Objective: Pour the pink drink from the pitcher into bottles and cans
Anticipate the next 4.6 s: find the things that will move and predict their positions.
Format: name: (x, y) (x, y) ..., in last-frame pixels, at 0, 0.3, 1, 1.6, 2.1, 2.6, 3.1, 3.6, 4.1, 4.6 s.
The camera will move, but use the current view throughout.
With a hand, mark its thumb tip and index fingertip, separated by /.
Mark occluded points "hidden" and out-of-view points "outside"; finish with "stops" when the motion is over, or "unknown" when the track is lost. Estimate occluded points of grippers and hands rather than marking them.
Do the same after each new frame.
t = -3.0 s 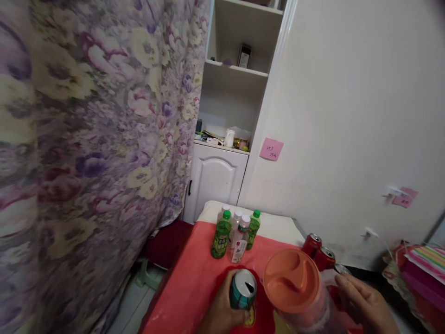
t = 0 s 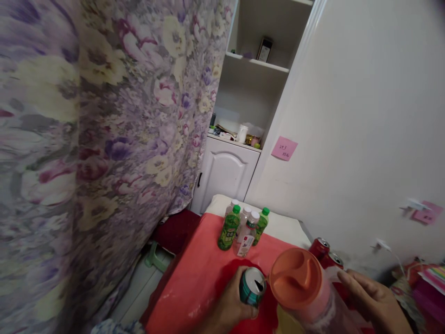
right hand: (337, 271)/(352, 300) (340, 269)/(356, 298) (341, 265)/(359, 297) (342, 264)/(358, 295) stops

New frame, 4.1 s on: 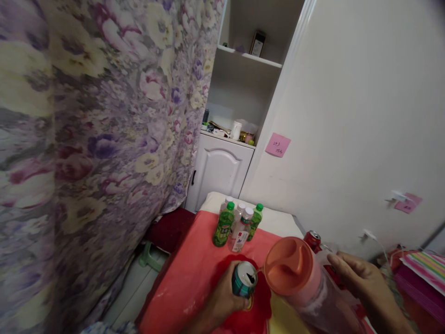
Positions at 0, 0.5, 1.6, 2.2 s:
clear pitcher with orange lid: (302, 289) (302, 290) hidden (288, 296)

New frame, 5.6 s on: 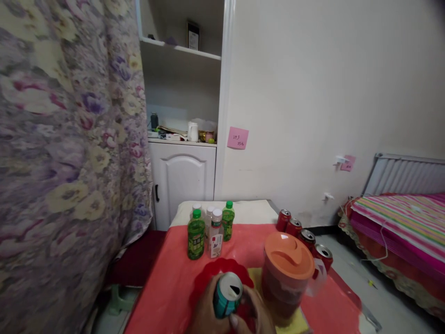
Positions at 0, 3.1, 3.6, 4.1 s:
teal soda can: (227, 296) hidden (353, 294) (341, 282)
left hand: (233, 313)/(227, 278) (220, 284)/(214, 270) (219, 277)/(213, 268) unknown

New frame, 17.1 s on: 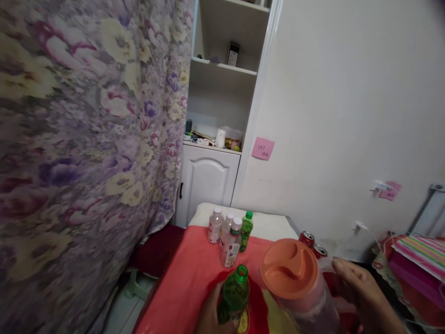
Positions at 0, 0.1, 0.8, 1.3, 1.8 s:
left hand: (237, 324)/(233, 282) (237, 325)/(233, 283) (240, 329)/(237, 287) (237, 333)/(238, 288) (240, 331)/(239, 289)
right hand: (332, 258)/(340, 287) (333, 257)/(341, 285) (317, 239)/(334, 266) (312, 239)/(333, 264) (309, 237)/(330, 264)

